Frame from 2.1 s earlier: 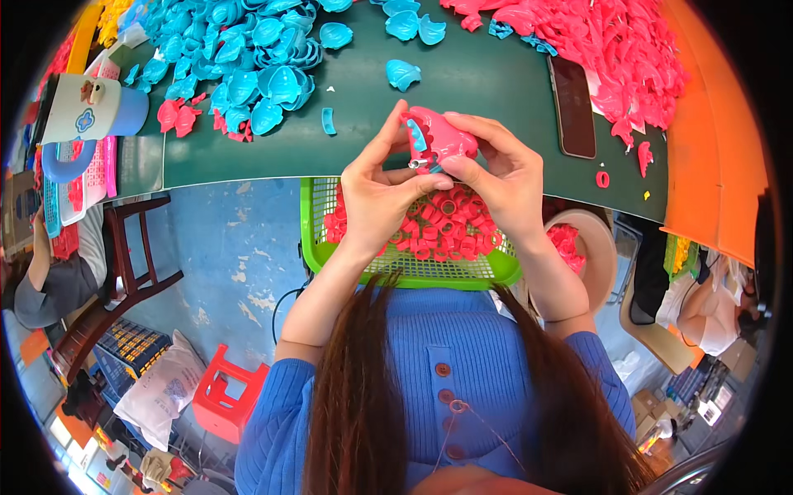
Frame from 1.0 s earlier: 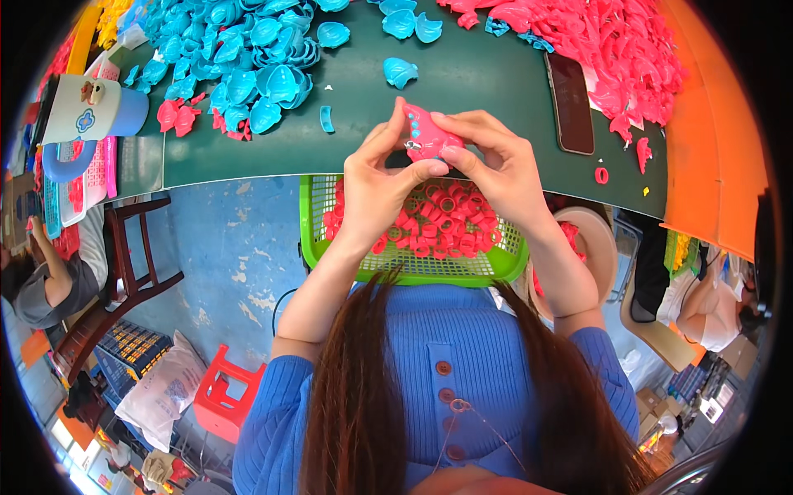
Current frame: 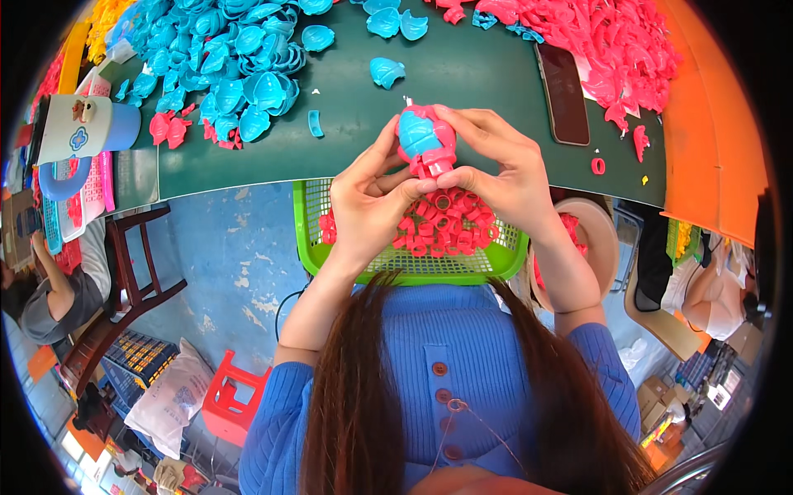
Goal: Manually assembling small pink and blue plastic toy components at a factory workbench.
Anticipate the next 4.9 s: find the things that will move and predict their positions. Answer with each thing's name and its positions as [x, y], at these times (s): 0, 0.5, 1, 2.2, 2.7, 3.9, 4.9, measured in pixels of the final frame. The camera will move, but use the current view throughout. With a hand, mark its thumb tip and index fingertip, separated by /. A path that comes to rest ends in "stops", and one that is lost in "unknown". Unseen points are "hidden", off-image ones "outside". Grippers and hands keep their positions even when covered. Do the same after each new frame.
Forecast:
pink and blue plastic toy: [426, 140] [427, 139] [428, 149] [348, 171] [394, 200] [508, 200] hidden
pink plastic ring: hidden hidden hidden hidden [429, 189] [528, 193] hidden
left hand: [430, 180]/[396, 117] [433, 181]/[400, 114] [436, 194]/[403, 120] [357, 197]/[334, 149] [401, 232]/[383, 174] [504, 234]/[499, 173] [466, 200]/[477, 169]
right hand: [441, 182]/[438, 109] [435, 176]/[442, 108] [427, 192]/[442, 122] [392, 233]/[391, 228] [428, 187]/[421, 170] [517, 219]/[528, 175] [623, 136]/[625, 141]

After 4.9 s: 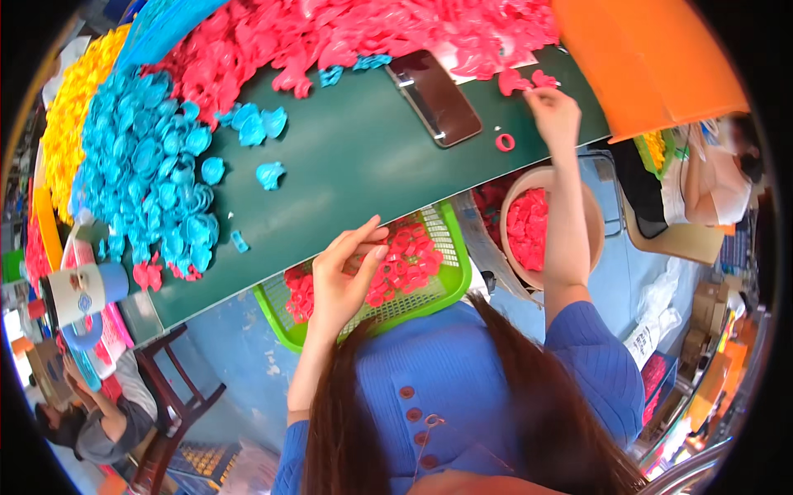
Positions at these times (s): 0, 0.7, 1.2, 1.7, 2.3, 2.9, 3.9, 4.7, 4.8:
pink toy half shell with metal pin: [513, 82] [290, 249] [275, 250] [281, 247] [288, 252] [284, 251] [272, 245] [287, 251] [287, 251]
small blue toothed strip: hidden [301, 90] [327, 77] [314, 111] [260, 247] [261, 249] [264, 257] [280, 274] [279, 275]
blue plastic belly shell: [270, 174] [270, 174] [270, 174] [270, 174] [270, 174] [270, 174] [304, 154] [268, 237] [266, 239]
left hand: [378, 250]/[376, 218] [269, 261]/[287, 222] [265, 257]/[272, 224] [289, 258]/[270, 225] [319, 256]/[265, 235] [307, 255]/[267, 235] [271, 256]/[261, 230] [269, 258]/[277, 239] [274, 257]/[279, 242]
right hand: [527, 92]/[534, 94] [317, 229]/[312, 219] [350, 73]/[346, 66] [338, 106]/[339, 101] [305, 229]/[293, 221] [321, 242]/[297, 238] [304, 154]/[293, 145] [276, 227]/[264, 221] [275, 229]/[262, 226]

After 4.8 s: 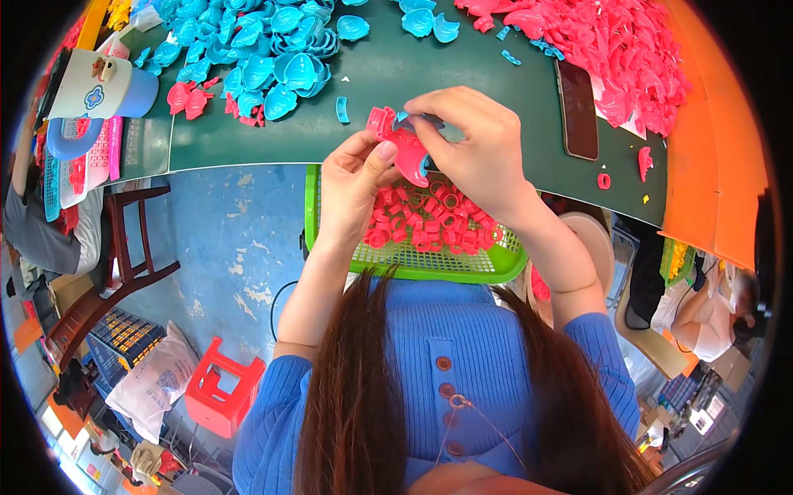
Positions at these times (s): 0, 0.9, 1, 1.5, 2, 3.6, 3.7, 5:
pink toy half shell with metal pin: [403, 147] [406, 148] [407, 149] [407, 147] [401, 145] [325, 127] [320, 125] [388, 127]
small blue toothed strip: [425, 163] [429, 165] [429, 165] [431, 163] [423, 160] [334, 147] [330, 144] [375, 144]
blue plastic belly shell: [406, 121] [407, 121] [405, 122] [401, 120] [401, 120] [347, 112] [345, 111] [419, 137]
left hand: [388, 146]/[395, 134] [394, 143]/[397, 133] [394, 143]/[396, 132] [396, 142]/[400, 128] [388, 142]/[392, 127] [317, 155]/[322, 113] [313, 154]/[319, 112] [331, 131]/[388, 108]
right hand: [421, 118]/[416, 106] [426, 117]/[423, 110] [422, 119]/[419, 112] [420, 116]/[417, 111] [420, 132]/[413, 113] [369, 86]/[370, 72] [375, 56]/[379, 47] [505, 128]/[473, 93]

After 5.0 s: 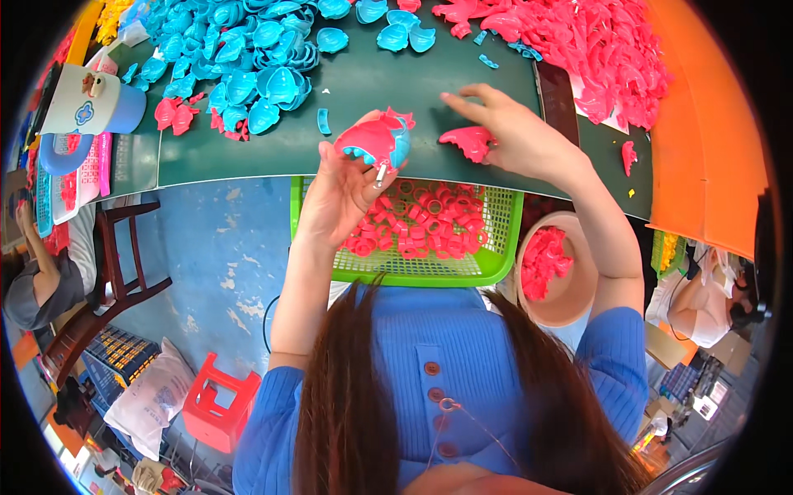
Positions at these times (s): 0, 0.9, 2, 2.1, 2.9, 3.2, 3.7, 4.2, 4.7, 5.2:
pink toy half shell with metal pin: [369, 136] [394, 145] [392, 155] [393, 155] [394, 139] [411, 148] [410, 154] [415, 178] [342, 170] [417, 207]
small blue toothed strip: [357, 153] [387, 155] [396, 163] [397, 163] [395, 135] [386, 127] hidden hidden hidden hidden
blue plastic belly shell: [400, 145] [419, 168] hidden hidden hidden [420, 152] [410, 148] [408, 165] [331, 158] [409, 196]
pink toy half shell: [468, 142] [427, 142] [418, 153] [419, 153] [418, 138] [416, 130] [426, 141] [433, 158] [347, 145] [426, 186]
left hand: [313, 142]/[369, 117] [348, 134]/[393, 137] [351, 132]/[401, 144] [352, 130]/[402, 142] [416, 175]/[391, 121] [409, 161]/[403, 136] [407, 159]/[400, 134] [418, 198]/[404, 125] [350, 190]/[331, 133] [423, 232]/[412, 171]
right hand: [486, 132]/[452, 98] [443, 173]/[428, 116] [423, 188]/[404, 135] [423, 186]/[404, 134] [429, 166]/[414, 121] [425, 175]/[408, 116] [429, 202]/[415, 117] [419, 200]/[419, 133] [391, 245]/[391, 238] [469, 171]/[457, 148]

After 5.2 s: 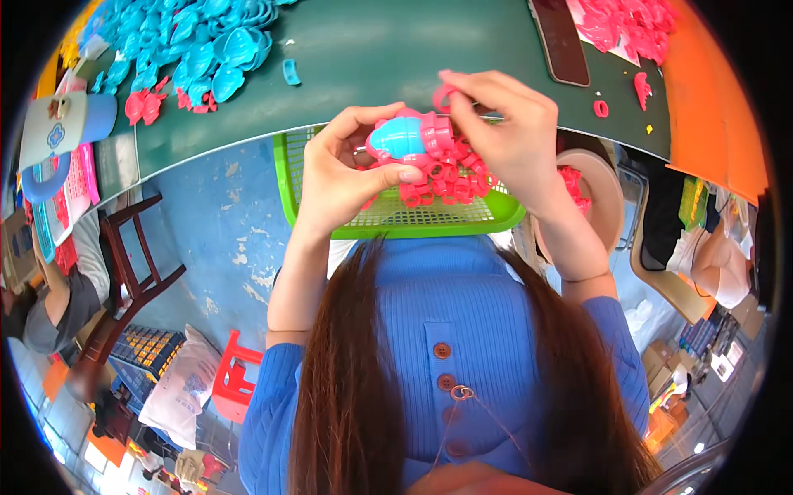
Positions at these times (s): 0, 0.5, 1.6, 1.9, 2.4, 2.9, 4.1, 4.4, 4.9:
pink toy half shell with metal pin: [406, 147] [416, 132] hidden hidden hidden hidden hidden hidden hidden
blue plastic belly shell: [396, 136] [404, 122] hidden hidden hidden hidden hidden hidden hidden
pink toy half shell: [414, 123] [421, 107] hidden hidden hidden hidden hidden hidden hidden
pink plastic ring: [445, 98] [455, 110] hidden hidden hidden hidden hidden hidden hidden
pink toy half shell with metal pin: hidden hidden hidden hidden [628, 38] [475, 91] [389, 82] [395, 88] [405, 99]
small blue toothed strip: hidden hidden hidden hidden hidden hidden [482, 55] [483, 58] [461, 66]
left hand: [416, 175]/[396, 108] [431, 156]/[399, 98] [492, 149]/[503, 116] [486, 135]/[491, 110] [483, 119]/[490, 95] [494, 113]/[466, 51] [408, 95]/[379, 57] unknown
right hand: [463, 101]/[445, 76] [468, 124]/[456, 86] [547, 153]/[554, 151] [634, 64]/[635, 61] [638, 36]/[640, 30] [499, 76]/[501, 67] [489, 58]/[487, 47] [496, 61]/[491, 46] [472, 84]/[468, 65]

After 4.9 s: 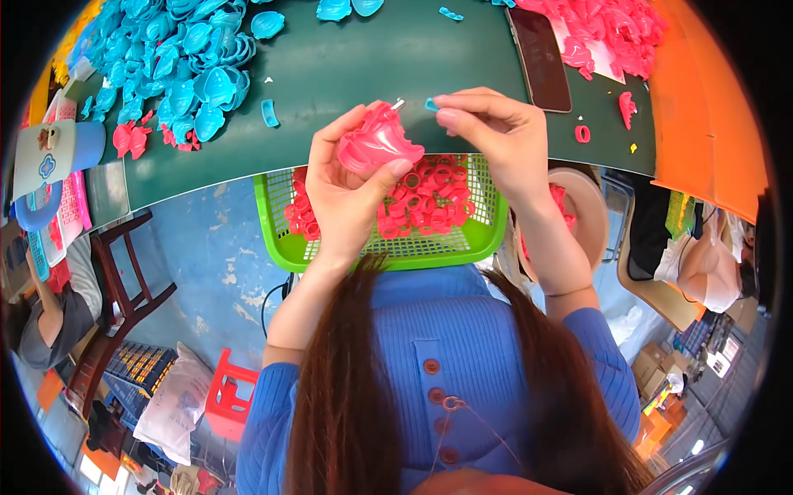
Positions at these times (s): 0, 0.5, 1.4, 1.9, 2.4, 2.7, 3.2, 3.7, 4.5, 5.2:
pink toy half shell with metal pin: [377, 142] [383, 154] [371, 141] [301, 123] [317, 120] [321, 129] [325, 131] [334, 127] [290, 117] [276, 120]
small blue toothed strip: [432, 105] [402, 140] [389, 129] [325, 134] [344, 133] [351, 143] [354, 146] [363, 142] [304, 133] [277, 135]
blue plastic belly shell: [333, 9] [333, 9] [333, 9] [329, 8] [317, 78] [313, 97] [317, 102] [333, 99] [311, 91] [315, 107]
left hand: [406, 163]/[363, 109] [420, 172]/[360, 114] [401, 159]/[345, 107] [268, 130]/[299, 99] [295, 132]/[308, 100] [303, 134]/[317, 108] [307, 134]/[321, 111] [326, 134]/[335, 106] [273, 144]/[270, 98] [226, 144]/[276, 97]
right hand: [444, 123]/[439, 104] [414, 143]/[407, 127] [421, 147]/[392, 132] [338, 1]/outside [336, 62]/[315, 45] [336, 83]/[326, 77] [337, 93]/[332, 85] [349, 94]/[349, 86] [314, 99]/[332, 89] outside

